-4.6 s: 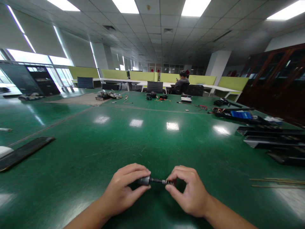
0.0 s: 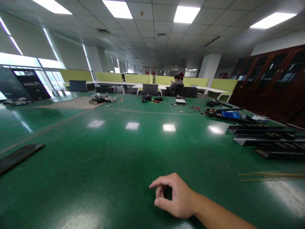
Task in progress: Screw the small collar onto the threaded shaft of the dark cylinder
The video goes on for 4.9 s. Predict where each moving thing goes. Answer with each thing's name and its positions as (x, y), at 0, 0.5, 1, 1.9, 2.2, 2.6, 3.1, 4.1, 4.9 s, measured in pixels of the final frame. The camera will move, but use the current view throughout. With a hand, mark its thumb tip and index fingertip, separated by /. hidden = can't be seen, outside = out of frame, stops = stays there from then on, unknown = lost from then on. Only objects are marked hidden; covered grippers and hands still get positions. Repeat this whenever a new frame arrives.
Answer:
dark cylinder with threaded shaft: hidden hidden (95, 157) (149, 184) stops
right hand: (157, 204)/(149, 191) (156, 206)/(149, 191) (163, 191)/(154, 179) (158, 193)/(156, 187) (157, 190)/(157, 187) (158, 189)/(159, 189) stops

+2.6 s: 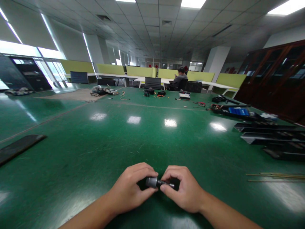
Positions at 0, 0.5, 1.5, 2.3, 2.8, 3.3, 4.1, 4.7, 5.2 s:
dark cylinder with threaded shaft: (154, 183) (154, 182) (153, 182) (153, 181) (152, 180) (151, 179) (151, 178) (150, 176) (149, 175)
small coiled metal collar: (163, 183) (163, 183) (164, 183) (164, 182) (164, 181) (165, 180) (166, 179) stops
left hand: (155, 188)/(159, 178) (155, 187)/(158, 178) (153, 187)/(157, 178) (153, 186)/(157, 177) (153, 185)/(156, 177) (152, 183)/(155, 175) (151, 182)/(156, 173) (150, 180)/(154, 171) (149, 179)/(153, 171)
right hand: (163, 187)/(164, 187) (164, 187)/(165, 187) (164, 187)/(165, 187) (165, 187)/(166, 187) (165, 186)/(166, 187) (166, 185)/(166, 185) (164, 183)/(166, 184) stops

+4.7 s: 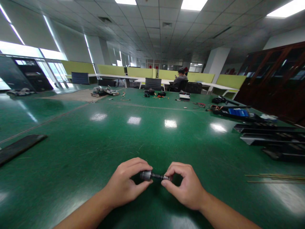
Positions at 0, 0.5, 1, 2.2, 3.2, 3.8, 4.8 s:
dark cylinder with threaded shaft: (149, 176) (148, 175) (147, 174) (146, 172) (146, 171) stops
small coiled metal collar: (166, 178) (167, 178) (168, 178) (169, 177) (169, 176) (169, 176) (175, 179)
left hand: (149, 179)/(153, 171) (148, 178)/(152, 171) (147, 178)/(152, 170) (146, 176)/(151, 167) (146, 175)/(150, 166) stops
right hand: (164, 181)/(166, 183) (165, 181)/(167, 183) (165, 180)/(168, 182) (165, 179)/(168, 180) (166, 179)/(169, 181) (166, 178)/(168, 180) (172, 180)/(180, 185)

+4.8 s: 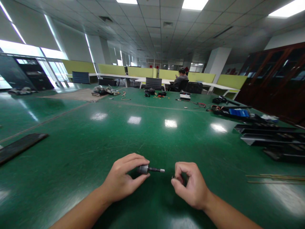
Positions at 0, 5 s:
left hand: (145, 173)/(150, 164) (102, 148)/(96, 136)
right hand: (173, 180)/(181, 184) (165, 178)/(161, 176)

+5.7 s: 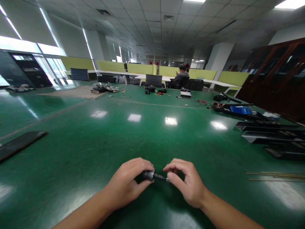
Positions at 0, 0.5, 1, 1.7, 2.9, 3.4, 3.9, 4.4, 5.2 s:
dark cylinder with threaded shaft: (151, 176) (155, 184) (155, 185) (155, 187) (154, 185) (153, 184) (152, 183) (151, 182) (150, 180)
small coiled metal collar: (160, 177) (163, 185) (164, 186) (163, 187) (164, 186) (164, 185) (164, 183) stops
left hand: (150, 179)/(154, 173) (153, 186)/(157, 180) (153, 187)/(157, 183) (153, 187)/(156, 185) (152, 186)/(155, 184) (151, 185)/(154, 182) (150, 184)/(153, 182) (150, 183)/(153, 179) (149, 181)/(152, 178)
right hand: (168, 174)/(164, 174) (162, 188)/(161, 187) (161, 192)/(163, 190) (164, 191)/(164, 191) (163, 192)/(166, 191) (164, 190)/(167, 190) (165, 188)/(168, 189) stops

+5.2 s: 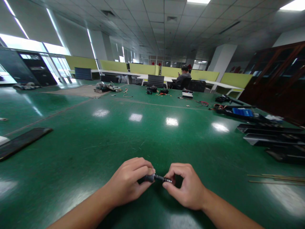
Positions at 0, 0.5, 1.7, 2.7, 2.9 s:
dark cylinder with threaded shaft: (152, 177) (151, 176) (149, 174) (145, 160) (128, 146)
left hand: (150, 178)/(154, 175) (150, 177)/(153, 175) (148, 175)/(151, 173) (145, 164)/(148, 153) (130, 152)/(129, 140)

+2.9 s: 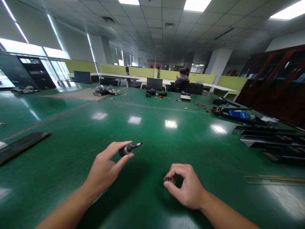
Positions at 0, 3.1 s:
right hand: (167, 182)/(168, 184) (158, 198)/(155, 189)

